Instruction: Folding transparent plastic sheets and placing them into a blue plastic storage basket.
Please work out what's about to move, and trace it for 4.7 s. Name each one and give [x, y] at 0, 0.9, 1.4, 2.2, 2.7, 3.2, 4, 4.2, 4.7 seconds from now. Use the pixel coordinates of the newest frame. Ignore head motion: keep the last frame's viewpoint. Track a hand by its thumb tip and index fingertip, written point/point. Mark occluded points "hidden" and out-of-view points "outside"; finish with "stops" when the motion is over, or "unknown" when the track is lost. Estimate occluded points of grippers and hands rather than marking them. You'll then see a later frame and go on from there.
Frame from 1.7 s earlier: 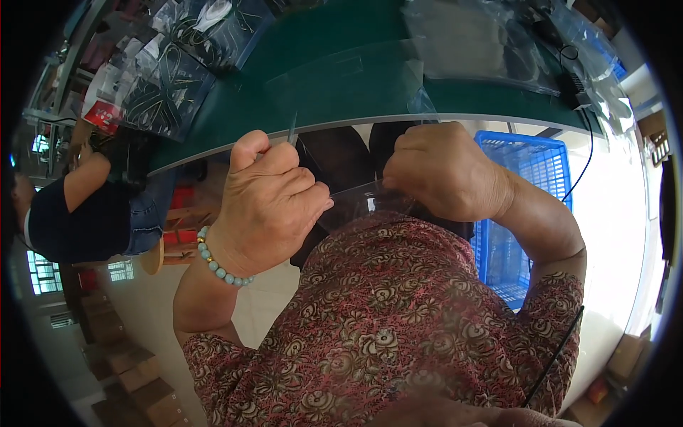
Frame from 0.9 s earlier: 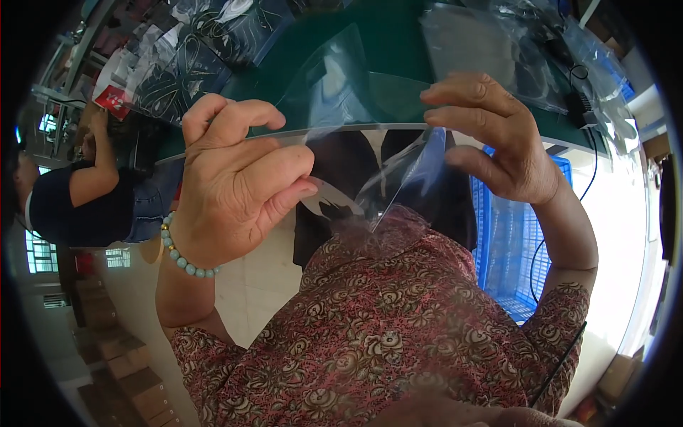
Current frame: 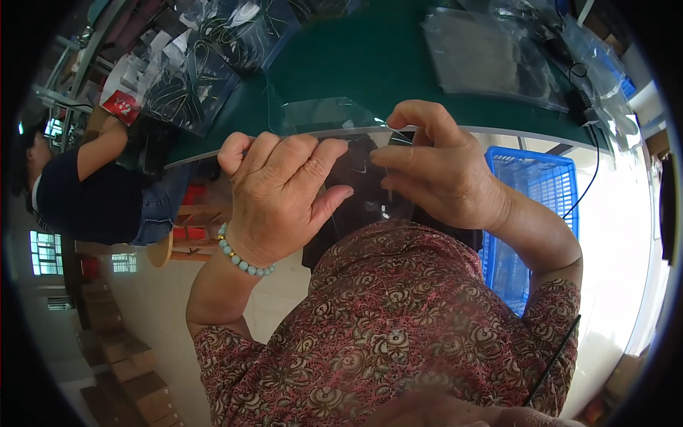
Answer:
clear plastic folding box sheet: [354, 160] [344, 149] [348, 137] [400, 156] [392, 164] [388, 163] [386, 165] [385, 157] [383, 188]
left hand: [340, 190]/[340, 153] [338, 213]/[337, 200] [373, 192]/[378, 184] [325, 175]/[324, 151] [333, 138]/[326, 118] [353, 196]/[348, 163] [360, 196]/[344, 189] [356, 191]/[337, 186] [390, 188]/[363, 190]
right hand: [397, 184]/[382, 155] [394, 191]/[384, 180] [408, 188]/[396, 175] [487, 183]/[468, 158] [454, 156]/[454, 111] [430, 193]/[425, 157] [439, 195]/[433, 185] [434, 189]/[430, 181] [415, 159]/[367, 116]

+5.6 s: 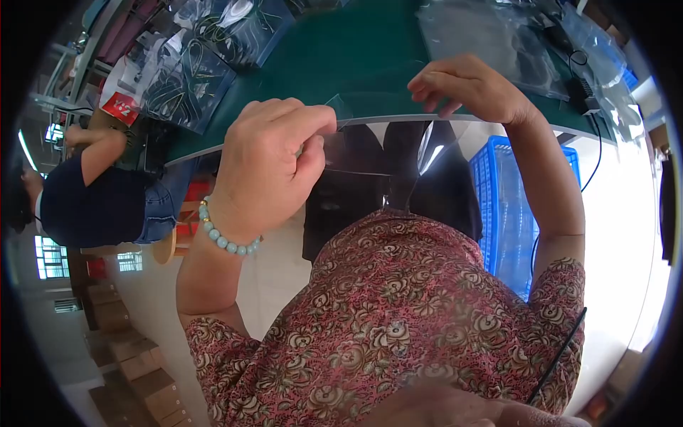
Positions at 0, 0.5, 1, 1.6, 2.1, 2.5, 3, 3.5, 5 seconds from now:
clear plastic folding box sheet: [379, 144] [378, 138] [384, 113] [366, 152] [384, 160] [395, 162] [383, 178] [409, 213] [392, 169]
left hand: [315, 139]/[326, 131] [307, 144]/[319, 110] [289, 195]/[298, 185] [293, 208]/[318, 171] [410, 161]/[385, 63] [388, 181]/[377, 154] [376, 183]/[360, 161] [435, 237]/[420, 231] [405, 152]/[412, 143]
right hand: [424, 76]/[415, 91] [431, 75]/[424, 88] [433, 60]/[421, 77] [432, 62]/[416, 76] [424, 103]/[419, 87] [417, 109]/[412, 88] [448, 164]/[426, 93] [442, 168]/[429, 98] [437, 125]/[428, 124]

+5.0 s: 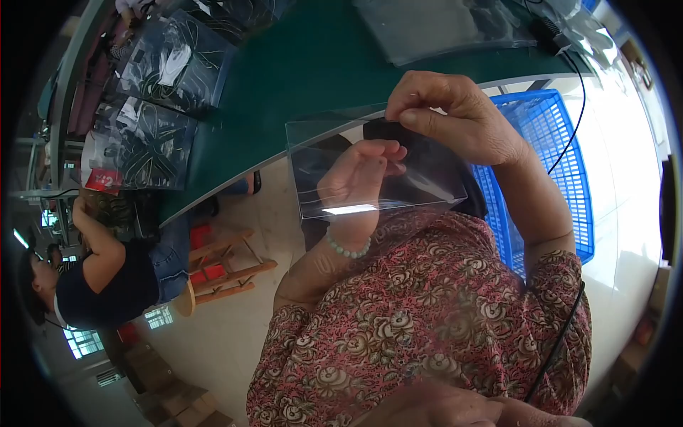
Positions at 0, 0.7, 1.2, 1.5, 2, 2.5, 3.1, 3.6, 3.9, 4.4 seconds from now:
clear plastic folding box sheet: [368, 181] [345, 204] [343, 200] [349, 205] [343, 200] [338, 205] [349, 206] [354, 205] stops
left hand: [378, 157]/[384, 145] [367, 156]/[376, 146] [364, 164]/[369, 137] [371, 166]/[375, 143] [359, 149]/[360, 142] [357, 157]/[357, 155] [372, 166]/[377, 154] [386, 166]/[383, 146] [383, 165]/[375, 145] [376, 157]/[383, 155]
right hand: [403, 121]/[393, 123] [376, 157]/[370, 155] [378, 156]/[368, 150] [384, 154]/[375, 152] [375, 154]/[371, 153] [391, 174]/[359, 154] [406, 165]/[385, 154] [392, 171]/[385, 153] [399, 168]/[389, 161] [410, 187]/[388, 166]

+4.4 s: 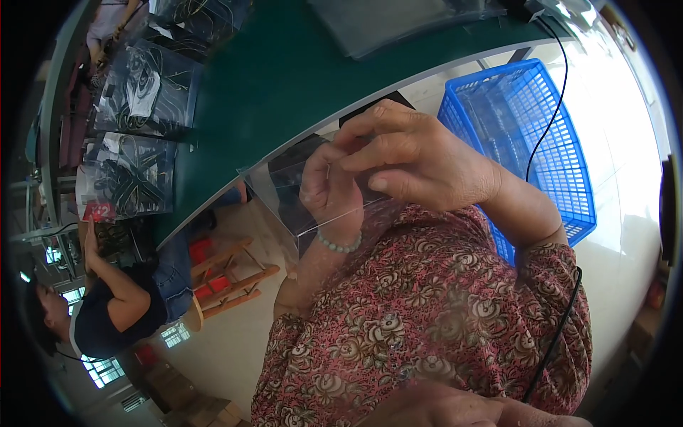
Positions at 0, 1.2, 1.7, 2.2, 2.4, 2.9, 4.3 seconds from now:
clear plastic folding box sheet: [326, 208] [340, 198] [340, 200] [340, 203] [351, 208] [346, 203] [529, 144]
left hand: [341, 158]/[348, 155] [377, 158]/[380, 148] [374, 156]/[375, 153] [372, 155]/[370, 151] [370, 149]/[372, 149] [370, 149]/[382, 151] [382, 155]/[409, 153]
right hand: [377, 185]/[350, 168] [389, 159]/[380, 148] [387, 163]/[378, 160] [401, 164]/[376, 159] [407, 162]/[388, 162] [393, 170]/[378, 151] [494, 122]/[487, 101]

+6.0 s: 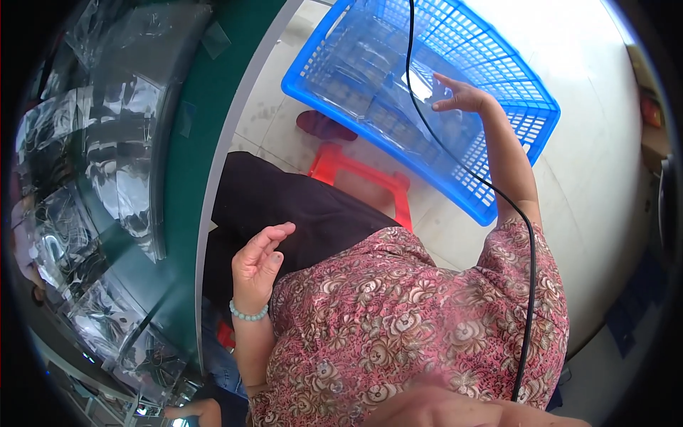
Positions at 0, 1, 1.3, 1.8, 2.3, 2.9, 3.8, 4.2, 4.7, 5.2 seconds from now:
clear plastic folding box sheet: [411, 96] [392, 86] [386, 73] [384, 114] [384, 114] [384, 114] hidden hidden hidden hidden
clear flat plastic sheet: hidden hidden hidden [169, 92] [189, 65] [93, 163] [115, 228] [113, 238] [124, 227] [129, 234]
right hand: [431, 106]/[433, 73] [434, 83]/[436, 68] [419, 84]/[431, 68] [455, 72]/[475, 55] [463, 153]/[465, 144] [389, 150]/[383, 141] [96, 241]/[77, 195] [93, 181]/[91, 133] [117, 215]/[84, 227] [150, 248]/[129, 258]

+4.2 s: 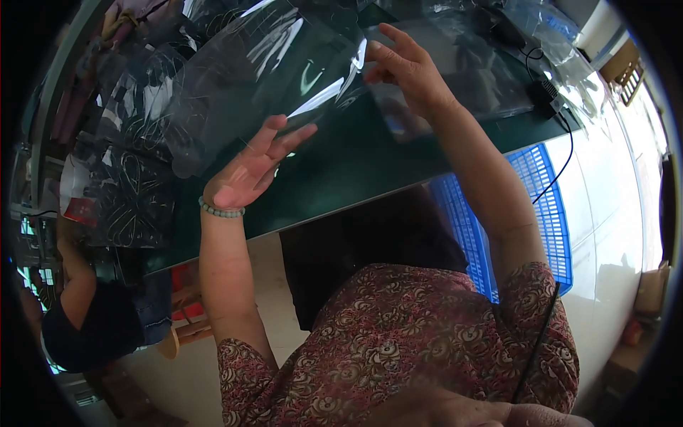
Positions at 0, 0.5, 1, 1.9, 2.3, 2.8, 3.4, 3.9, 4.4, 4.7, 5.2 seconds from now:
clear flat plastic sheet: [272, 85] [297, 95] [287, 103] [285, 107] [279, 114] [294, 118] [291, 95] [304, 148] [331, 165] [342, 171] [324, 183]
left hand: [216, 205]/[291, 117] [223, 134]/[271, 165] [209, 149]/[244, 158] [265, 167]/[262, 164] [281, 165]/[274, 162] [285, 179]/[276, 169] [260, 120]/[256, 121] [312, 198]/[309, 185] [358, 224]/[365, 203] [357, 236]/[370, 212] [353, 259]/[345, 225]
right hand: [373, 46]/[383, 28] [377, 85]/[373, 48] [334, 133]/[314, 111] [322, 147]/[307, 130] [322, 157]/[305, 135] [348, 156]/[338, 131] [322, 119]/[328, 101] [359, 198]/[356, 177] [306, 134]/[297, 109] [311, 146]/[300, 106] [283, 142]/[281, 100]

